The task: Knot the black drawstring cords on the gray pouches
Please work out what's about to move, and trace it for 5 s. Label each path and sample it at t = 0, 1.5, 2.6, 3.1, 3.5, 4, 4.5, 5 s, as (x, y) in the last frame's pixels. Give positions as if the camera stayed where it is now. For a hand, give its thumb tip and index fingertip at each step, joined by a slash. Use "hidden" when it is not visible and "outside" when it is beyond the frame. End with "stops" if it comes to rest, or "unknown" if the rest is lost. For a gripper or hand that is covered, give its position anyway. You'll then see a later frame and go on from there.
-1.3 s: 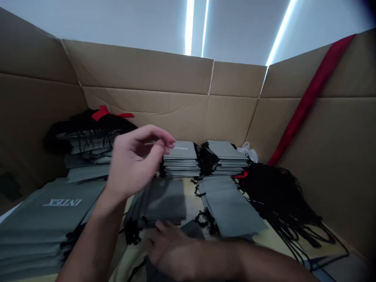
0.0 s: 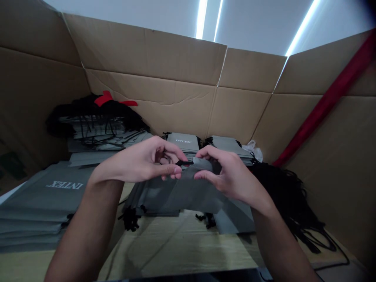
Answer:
gray drawstring pouch: (183, 188) (187, 170) (208, 173) (201, 195) (219, 178) (270, 159) (266, 165) (247, 198)
gray drawstring pouch: (234, 211) (234, 211) (234, 211) (234, 211) (234, 211) (234, 211) (242, 204) hidden
left hand: (186, 172)/(189, 167) (173, 137)/(169, 139) (202, 149)/(198, 143) (203, 152)/(201, 147) (209, 149)/(205, 141) (217, 239)/(232, 211) (220, 194)/(223, 197) (208, 178)/(215, 181)
right hand: (193, 174)/(196, 162) (213, 158)/(214, 149) (216, 148)/(214, 151) (207, 153)/(204, 153) (234, 141)/(233, 141) (320, 113)/(321, 113) (309, 116)/(315, 118) (234, 144)/(237, 128)

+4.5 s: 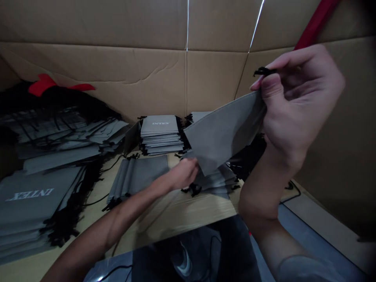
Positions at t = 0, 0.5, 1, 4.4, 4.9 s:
gray drawstring pouch: (226, 132) (212, 167) (208, 169) hidden hidden
left hand: (200, 168)/(203, 169) (159, 158)/(173, 159) (149, 167)/(157, 170) unknown
right hand: (260, 67)/(268, 69) (196, 116)/(199, 97) (175, 132)/(185, 134) unknown

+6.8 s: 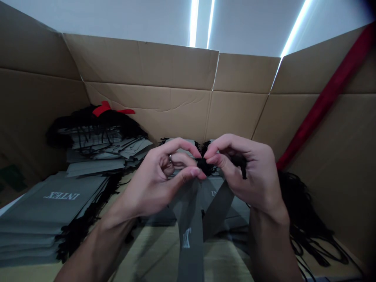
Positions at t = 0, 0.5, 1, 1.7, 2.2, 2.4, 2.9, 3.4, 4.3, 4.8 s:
gray drawstring pouch: (219, 209) (221, 212) (224, 212) (224, 209) (221, 230) (229, 231) (216, 195) (216, 199) (215, 197) (220, 217)
gray drawstring pouch: (189, 231) (190, 224) (195, 228) (184, 236) (197, 234) (192, 238) (185, 246) (183, 251) (188, 253) (185, 253)
left hand: (207, 172)/(201, 157) (199, 158)/(195, 152) (202, 163)/(199, 155) (200, 159)/(199, 173) (204, 169)/(200, 187) (204, 168)/(197, 188) (202, 166)/(196, 186) (205, 180)/(193, 199) (201, 163)/(200, 183) (207, 177)/(195, 201)
right hand: (210, 155)/(207, 159) (199, 153)/(203, 153) (201, 151)/(205, 151) (199, 151)/(208, 171) (205, 143)/(219, 176) (207, 140)/(219, 174) (192, 169)/(197, 163) (202, 158)/(200, 161) (194, 161)/(203, 161) (205, 148)/(206, 158)

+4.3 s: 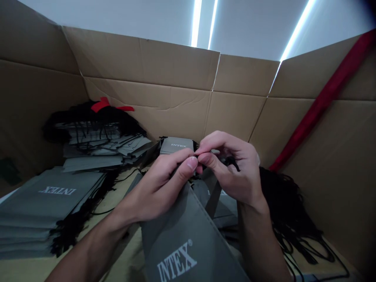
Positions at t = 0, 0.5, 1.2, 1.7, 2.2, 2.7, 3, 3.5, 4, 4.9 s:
gray drawstring pouch: (210, 193) (214, 212) (210, 188) (214, 198) (212, 190) (218, 208) (215, 197) (217, 208) (220, 206) (212, 197)
gray drawstring pouch: (182, 244) (179, 245) (188, 244) (185, 250) (188, 243) (185, 245) (186, 242) (174, 243) (174, 238) (160, 234)
left hand: (198, 161)/(196, 180) (203, 174)/(191, 197) (201, 172)/(194, 195) (203, 184)/(195, 203) (200, 175)/(197, 192) (204, 182)/(194, 201) (197, 166)/(191, 189) (201, 166)/(194, 188) (196, 156)/(187, 179) (189, 156)/(183, 169)
right hand: (191, 159)/(200, 159) (203, 146)/(203, 156) (199, 171)/(199, 165) (202, 180)/(197, 159) (193, 171)/(196, 163) (202, 161)/(198, 166) (203, 153)/(192, 147) (197, 151)/(203, 155) (202, 146)/(214, 155) (208, 143)/(212, 143)

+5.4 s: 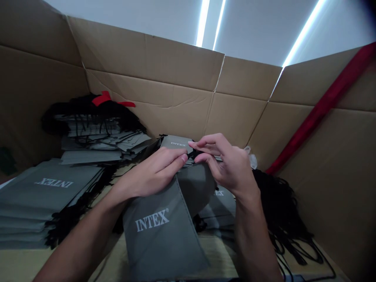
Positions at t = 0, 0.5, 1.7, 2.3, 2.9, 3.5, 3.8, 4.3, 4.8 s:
gray drawstring pouch: (199, 186) (199, 183) (197, 208) (227, 221) (228, 202) (224, 203) (237, 215) (237, 211) (224, 214)
gray drawstring pouch: (162, 223) (159, 222) (143, 224) (177, 227) (177, 142) (199, 160) (198, 167) (187, 196) (179, 202)
left hand: (189, 157)/(183, 171) (185, 155)/(185, 161) (198, 156)/(186, 174) (201, 169)/(187, 185) (140, 120)/(146, 127) (176, 134)/(192, 136) (188, 141)/(185, 140) (197, 156)/(196, 165) (198, 166)/(195, 175)
right hand: (194, 154)/(197, 149) (206, 144)/(211, 142) (185, 155)/(188, 152) (199, 164)/(200, 159) (196, 163)/(207, 119) (218, 143)/(218, 145) (221, 149)/(223, 152) (213, 156)/(212, 144) (201, 160)/(206, 158)

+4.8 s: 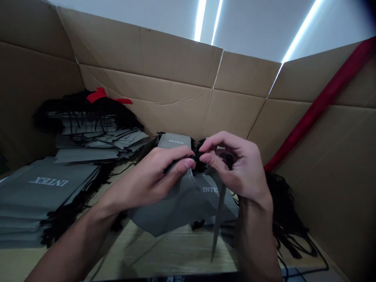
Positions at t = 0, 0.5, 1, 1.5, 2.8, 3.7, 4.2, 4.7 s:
gray drawstring pouch: (220, 211) (221, 204) (210, 199) (210, 203) (214, 210) hidden hidden hidden
gray drawstring pouch: (175, 200) (169, 210) (162, 198) (160, 203) (169, 220) (164, 236) (176, 241) (193, 242)
left hand: (194, 163)/(192, 173) (190, 157)/(190, 166) (186, 155)/(189, 163) (185, 151)/(190, 159) (191, 160)/(191, 169) (196, 165)/(184, 178) (199, 161)/(182, 182) (199, 176)/(193, 195)
right hand: (198, 157)/(203, 155) (206, 153)/(211, 155) (188, 153)/(199, 148) (186, 150)/(203, 142) (181, 168)/(192, 158) (184, 172)/(188, 152) (186, 166)/(189, 163) (194, 171)/(194, 170)

